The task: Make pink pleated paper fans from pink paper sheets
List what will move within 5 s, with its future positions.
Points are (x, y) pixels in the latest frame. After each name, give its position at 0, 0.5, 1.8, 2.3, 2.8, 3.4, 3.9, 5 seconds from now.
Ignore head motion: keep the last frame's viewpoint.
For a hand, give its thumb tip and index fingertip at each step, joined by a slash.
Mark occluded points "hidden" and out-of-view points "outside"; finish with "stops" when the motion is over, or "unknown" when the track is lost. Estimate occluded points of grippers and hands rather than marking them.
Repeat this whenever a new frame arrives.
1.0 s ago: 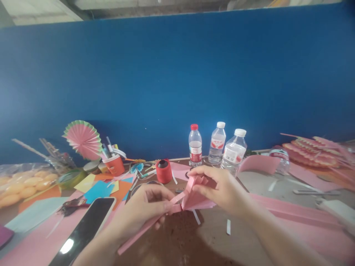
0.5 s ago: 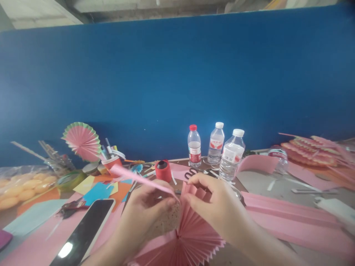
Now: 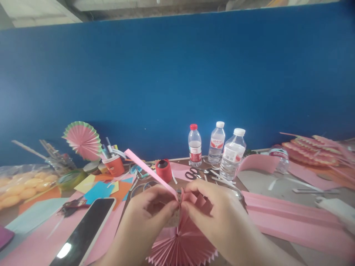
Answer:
pink pleated paper fan with handle: (180, 238) (177, 237) (182, 226) (175, 222) (171, 231) (176, 233) (178, 239) (176, 226)
left hand: (176, 203)/(178, 201) (173, 203)/(178, 201) (174, 210)/(184, 211) (169, 199)/(175, 206) (168, 195)/(169, 208) (171, 195)/(173, 206) (175, 205)/(181, 214) (173, 193)/(174, 179)
right hand: (190, 203)/(188, 206) (188, 200)/(186, 205) (188, 196)/(187, 213) (185, 214)/(177, 212) (186, 200)/(177, 205) (179, 201)/(177, 214) (181, 208)/(178, 218) (180, 197)/(170, 185)

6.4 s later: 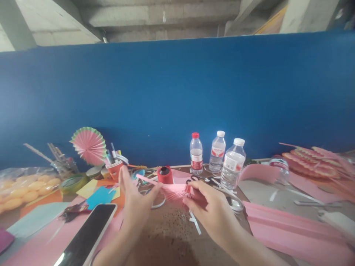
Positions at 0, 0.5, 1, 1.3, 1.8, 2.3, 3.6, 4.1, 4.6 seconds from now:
pink pleated paper fan with handle: (175, 192) (190, 198) (154, 192) (156, 195) (165, 209) (163, 209) (163, 204) stops
pink paper sheet: (181, 177) (181, 177) (181, 177) (181, 177) (181, 177) (181, 177) (184, 184) stops
left hand: (160, 184)/(136, 162) (194, 219)/(188, 190) (158, 184)/(159, 194) (157, 182)/(158, 202) (175, 197)/(177, 198) (172, 201)/(173, 201) (165, 206)/(167, 200) stops
right hand: (190, 197)/(187, 191) (192, 198)/(186, 191) (219, 175)/(211, 174) (216, 171)/(213, 172) (203, 178)/(203, 181) (185, 188)/(184, 185) (196, 184)/(197, 180) unknown

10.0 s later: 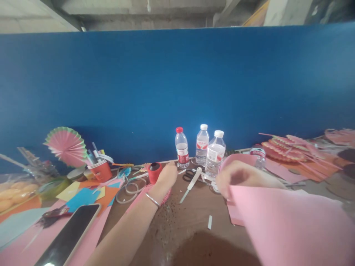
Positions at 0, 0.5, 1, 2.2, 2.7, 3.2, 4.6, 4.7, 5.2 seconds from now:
pink paper sheet: (294, 225) (180, 232) (172, 245) (171, 249) (169, 247) (167, 248) stops
right hand: (227, 192)/(225, 201) (194, 208)/(192, 211) (182, 221)/(174, 217) (180, 235)/(179, 236) (174, 236)/(176, 240) (162, 238)/(161, 240) (165, 228)/(160, 226) (167, 226)/(164, 226) (169, 223)/(172, 230)

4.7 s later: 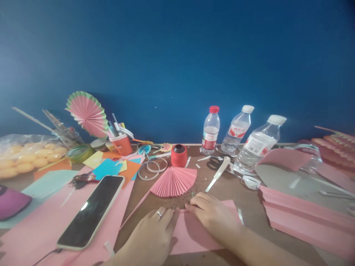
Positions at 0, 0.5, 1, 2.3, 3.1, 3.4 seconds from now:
pink paper sheet: (191, 231) (190, 231) (192, 231) (203, 229) (204, 230) (206, 229)
left hand: (168, 234)/(176, 215) (173, 234)/(178, 214) (173, 235)/(178, 213) (181, 227)/(192, 212) (182, 225)/(196, 211) (183, 225)/(196, 208)
right hand: (192, 211)/(189, 210) (195, 209)/(197, 215) (202, 211)/(200, 213) (210, 210)/(209, 212) (213, 209)/(208, 208) (222, 207)/(216, 207)

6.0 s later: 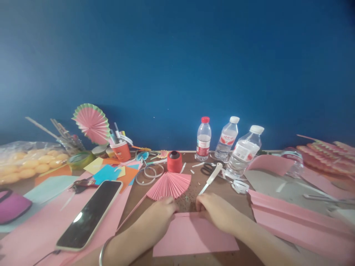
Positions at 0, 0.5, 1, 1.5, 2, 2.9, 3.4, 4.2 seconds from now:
left hand: (171, 213)/(178, 217) (168, 210)/(175, 220) (171, 211)/(175, 220) (164, 211)/(174, 218) (160, 213)/(167, 220) (164, 227)/(178, 220) (156, 229)/(168, 226) (158, 219)/(169, 216)
right hand: (208, 211)/(202, 214) (209, 216)/(204, 218) (207, 213)/(205, 216) (198, 208)/(192, 215) (198, 211)/(195, 216) (206, 215)/(205, 219) (229, 217)/(225, 221) (197, 213)/(200, 217)

